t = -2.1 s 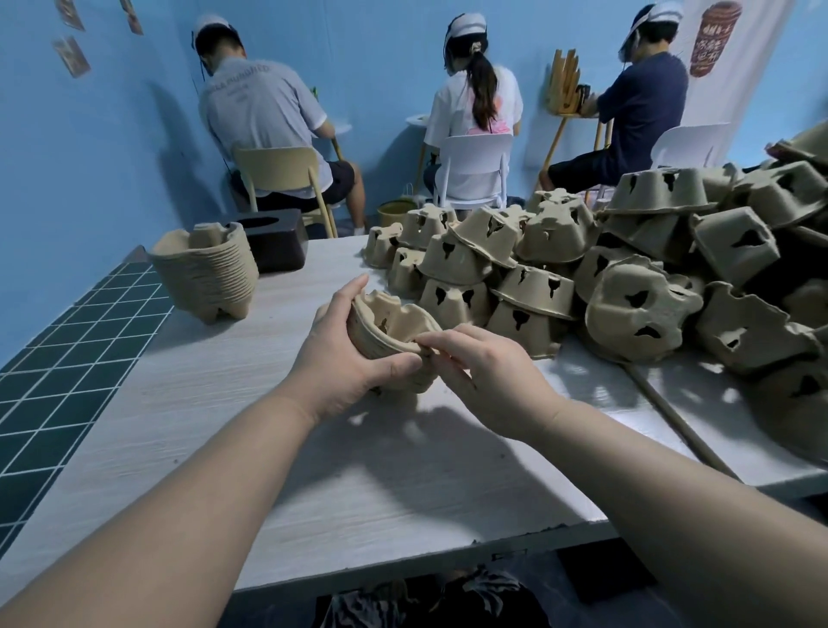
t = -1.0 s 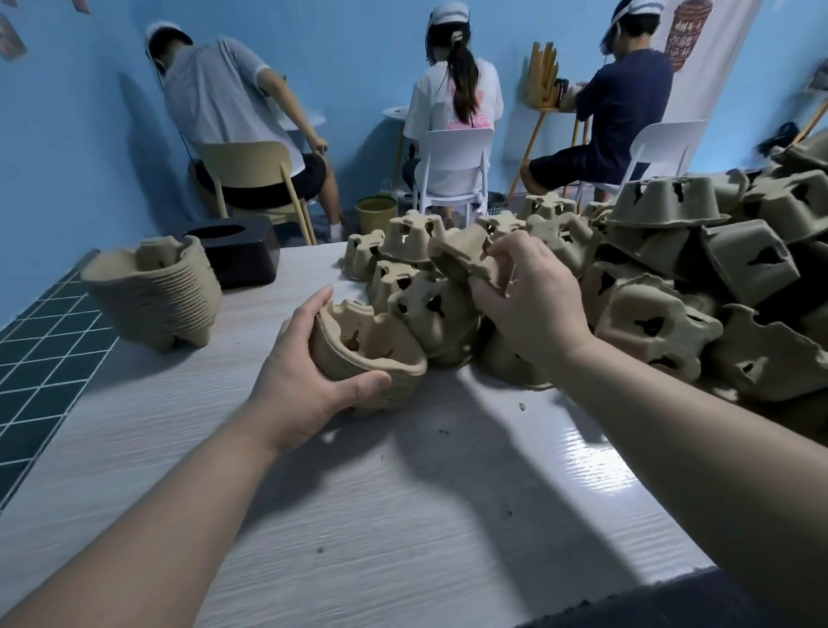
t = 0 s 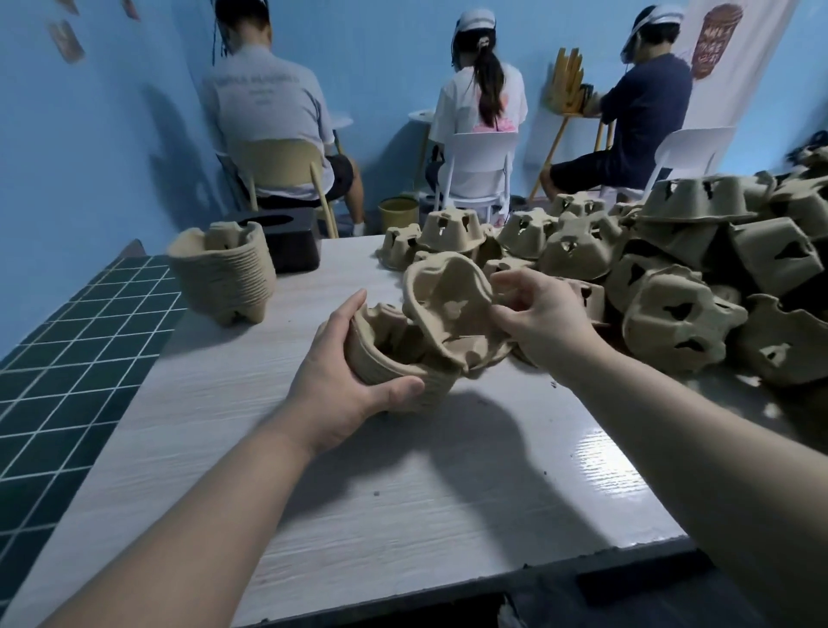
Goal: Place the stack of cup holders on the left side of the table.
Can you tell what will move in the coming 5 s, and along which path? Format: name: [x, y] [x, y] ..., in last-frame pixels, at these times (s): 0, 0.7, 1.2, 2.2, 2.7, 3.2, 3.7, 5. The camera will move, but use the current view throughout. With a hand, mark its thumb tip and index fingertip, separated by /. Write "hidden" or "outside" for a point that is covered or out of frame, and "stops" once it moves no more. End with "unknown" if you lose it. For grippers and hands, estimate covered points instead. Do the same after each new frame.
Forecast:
short stack of pulp cup holders: [395, 360] [407, 373] [403, 373] [412, 368] [388, 366] [319, 382] [312, 385] [401, 359]
brown pulp cup holder: [453, 311] [450, 328] [441, 339] [423, 347] [396, 347] [319, 366] [309, 367] hidden
brown pulp cup holder: hidden hidden hidden [473, 321] [465, 304] [355, 334] [366, 328] [425, 343]
left hand: [425, 393]/[370, 288] [437, 405]/[384, 292] [441, 412]/[378, 292] [434, 407]/[379, 296] [407, 407]/[351, 298] [346, 422]/[275, 311] [334, 423]/[268, 313] [431, 391]/[356, 289]
right hand: [492, 310]/[483, 283] [480, 323]/[468, 302] [464, 333]/[456, 316] [486, 311]/[498, 280] [485, 267]/[486, 249] [407, 348]/[390, 322] [416, 333]/[413, 331] [482, 324]/[490, 289]

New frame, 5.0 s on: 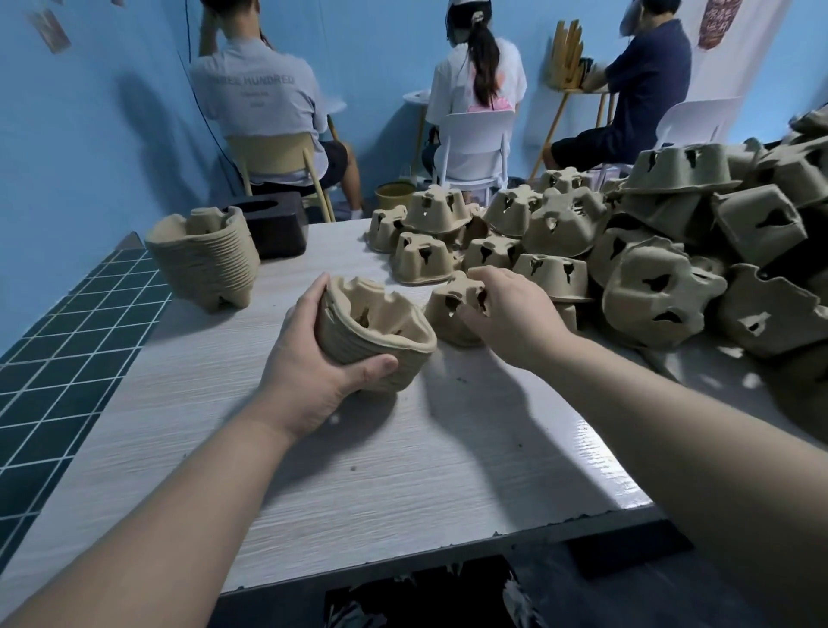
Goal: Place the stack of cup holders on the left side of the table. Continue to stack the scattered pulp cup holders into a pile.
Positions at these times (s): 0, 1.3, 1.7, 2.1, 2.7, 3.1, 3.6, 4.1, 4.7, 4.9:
short stack of pulp cup holders: [374, 337] [368, 343] [369, 342] [365, 343] [340, 356] [307, 325] [173, 159] [193, 210] [187, 200] [184, 203]
brown pulp cup holder: [459, 311] [484, 335] [470, 349] [459, 264] [334, 323] [293, 302] [145, 127] [169, 184] [162, 174] hidden
left hand: [401, 366]/[331, 269] [388, 376]/[322, 277] [384, 373]/[319, 278] [388, 377]/[319, 281] [349, 383]/[281, 281] [302, 383]/[258, 276] [159, 200]/[94, 111] [179, 254]/[132, 177] [182, 247]/[132, 170] [224, 259]/[189, 177]
right hand: [461, 302]/[470, 267] [514, 337]/[513, 291] [511, 367]/[478, 322] [499, 283]/[493, 261] [375, 387]/[374, 309] [339, 367]/[327, 277] [199, 197]/[184, 109] [220, 254]/[195, 167] [219, 254]/[197, 160] [248, 269]/[235, 192]

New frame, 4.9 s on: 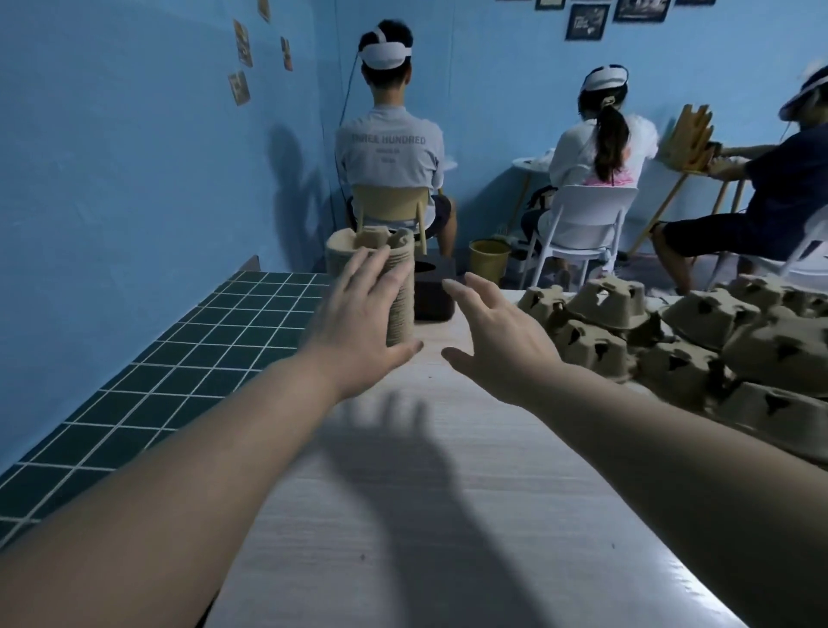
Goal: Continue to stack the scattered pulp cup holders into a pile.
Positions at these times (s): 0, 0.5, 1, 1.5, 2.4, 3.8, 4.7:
brown pulp cup holder: [774, 417] [779, 421] [784, 425] [691, 429] [672, 476] [675, 479] [630, 495]
brown pulp cup holder: [771, 475] [771, 475] [771, 475] [771, 514] outside stops
left hand: [423, 337]/[407, 251] [695, 449]/[689, 357] outside/[816, 395] [740, 487]/[715, 436] [736, 559]/[696, 459] [722, 554]/[717, 465] [627, 481]/[623, 505]
right hand: [439, 348]/[444, 269] [771, 456]/[774, 403] outside outside outside outside outside

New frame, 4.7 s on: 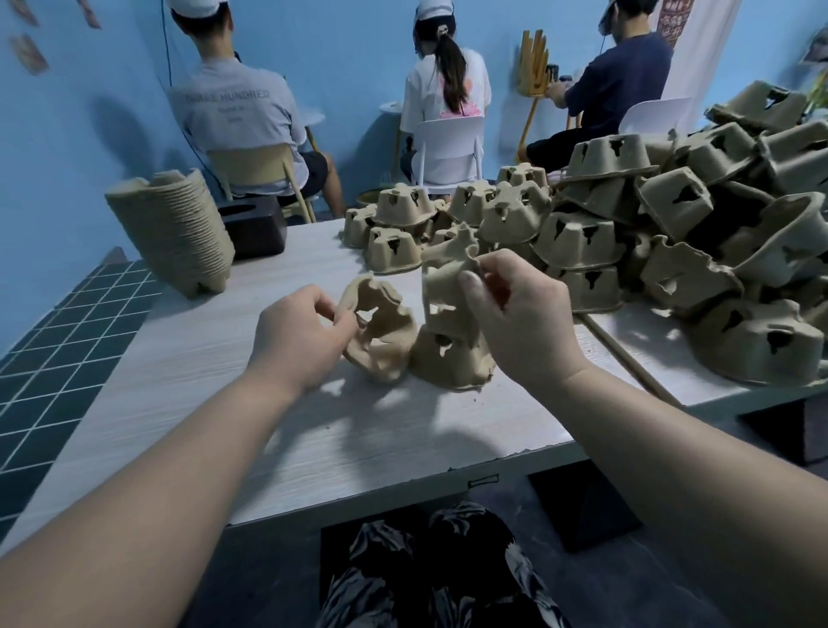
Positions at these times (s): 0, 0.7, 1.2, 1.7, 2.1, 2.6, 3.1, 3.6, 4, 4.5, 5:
brown pulp cup holder: [378, 329] [358, 340] [357, 336] [346, 342] [342, 340] [348, 337] [359, 333] [398, 338] [415, 337] [481, 339] [507, 340]
brown pulp cup holder: [452, 287] [383, 317] [386, 335] [362, 306] [357, 328] [361, 326] [370, 329] [409, 331] [427, 331] hidden hidden
brown pulp cup holder: [453, 356] [453, 356] [453, 356] [453, 356] [453, 356] [453, 356] [449, 343] [478, 304] [495, 303] [509, 309] [532, 310]
left hand: [349, 311]/[338, 323] [341, 321]/[333, 347] [342, 323]/[333, 348] [328, 323]/[317, 350] [325, 327]/[315, 354] [372, 352]/[336, 280] [390, 356]/[349, 291] [414, 357]/[381, 304] [437, 365]/[404, 299] [504, 367]/[467, 303] [526, 370]/[485, 303]
right hand: [463, 271]/[468, 277] [399, 318]/[404, 306] [383, 357]/[386, 303] [396, 339]/[395, 332] [358, 348]/[368, 334] [378, 360]/[373, 352] [448, 333]/[463, 287] [482, 339]/[504, 302] [528, 322]/[514, 292] [529, 309]/[531, 302] [572, 333]/[563, 313]

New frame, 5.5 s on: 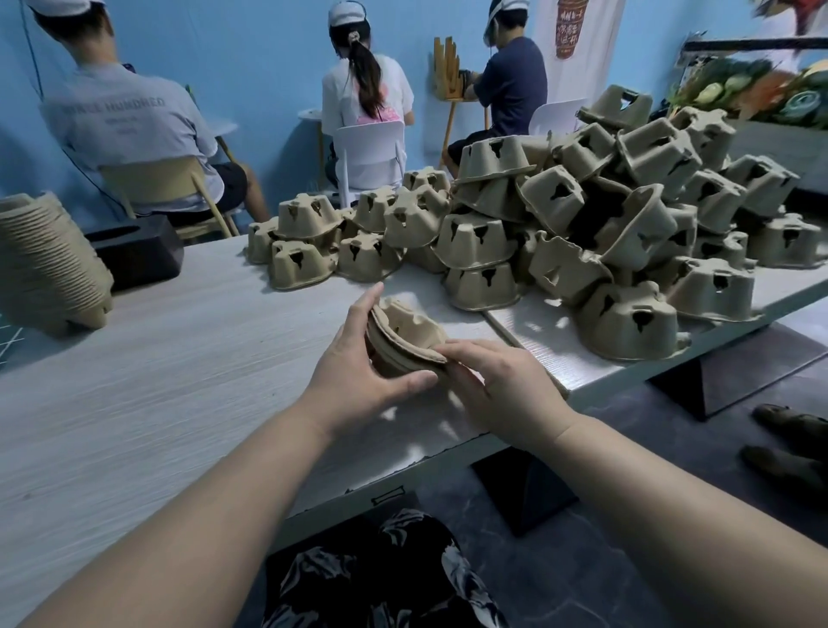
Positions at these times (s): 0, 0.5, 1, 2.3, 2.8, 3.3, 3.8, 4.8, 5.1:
brown pulp cup holder: [402, 347] [496, 329] [521, 332] [501, 327] [485, 331] [488, 323] [477, 324] [457, 339] [458, 340]
brown pulp cup holder: [409, 331] [515, 313] [550, 316] hidden hidden hidden hidden hidden hidden
brown pulp cup holder: [637, 228] [637, 228] [637, 228] [524, 285] [495, 317] [499, 309] [485, 313] [466, 329] hidden
brown pulp cup holder: [567, 271] [567, 271] [567, 271] [567, 271] [567, 271] [555, 272] [522, 266] [522, 329] [505, 304]
left hand: [438, 381]/[388, 284] [523, 360]/[482, 274] [551, 370]/[508, 276] [544, 358]/[469, 257] [522, 359]/[457, 261] [519, 355]/[463, 256] [509, 360]/[448, 259] [483, 372]/[438, 275] [488, 375]/[443, 276]
right hand: [446, 363]/[431, 353] [618, 315]/[645, 280] [647, 310]/[670, 287] [577, 300]/[565, 287] [550, 317]/[554, 311] [581, 284]/[571, 280] [565, 266]/[559, 263] [547, 324]/[533, 312] [531, 296]/[513, 273]

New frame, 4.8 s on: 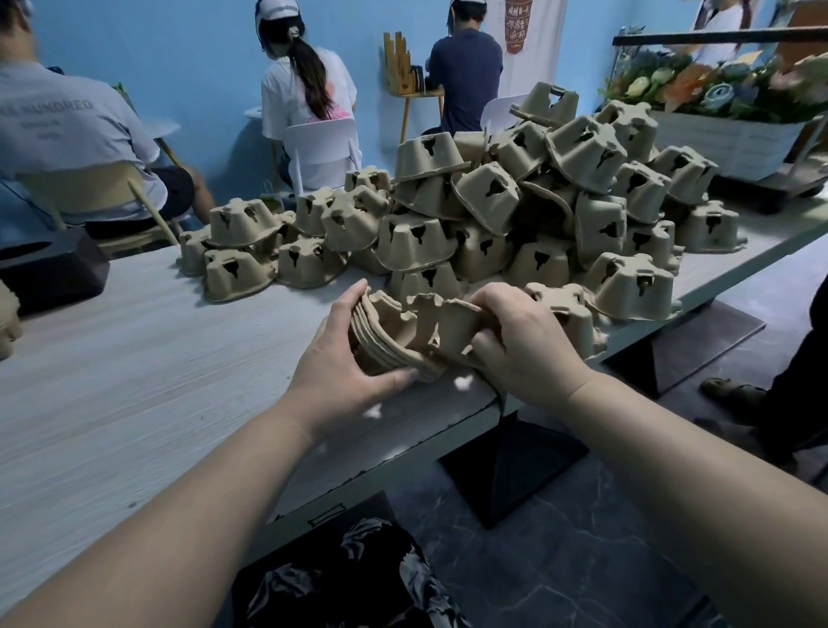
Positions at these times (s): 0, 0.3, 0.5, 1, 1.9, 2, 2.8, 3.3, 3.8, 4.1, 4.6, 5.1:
brown pulp cup holder: [392, 346] [392, 347] [395, 347] [381, 341] [379, 341] [389, 344] [393, 342] [418, 344] [413, 343] [408, 335] [426, 337] [441, 331]
brown pulp cup holder: [455, 331] [437, 307] [435, 315] [417, 310] [405, 307] [400, 323] [407, 330] [436, 333] [429, 332] [424, 324] [445, 326] [460, 319]
brown pulp cup holder: [567, 320] [567, 320] [567, 320] [567, 320] [567, 320] [567, 320] [567, 320] [517, 329] [503, 319] [529, 284] [547, 316] [527, 306]
left hand: [419, 378]/[369, 280] [424, 380]/[374, 281] [433, 384]/[381, 280] [418, 375]/[361, 276] [409, 371]/[352, 272] [422, 380]/[371, 272] [430, 360]/[379, 281] [452, 367]/[401, 280] [445, 368]/[393, 284] [440, 357]/[386, 278] [461, 366]/[407, 279] [477, 356]/[422, 273]
right hand: [478, 325]/[466, 312] [459, 297]/[444, 274] [463, 285]/[449, 269] [433, 316]/[424, 295] [435, 334]/[402, 287] [419, 333]/[397, 288] [492, 308]/[486, 299] [518, 333]/[520, 302] [490, 321]/[509, 259] [517, 303]/[565, 240] [512, 335]/[551, 266] [548, 313]/[549, 306]

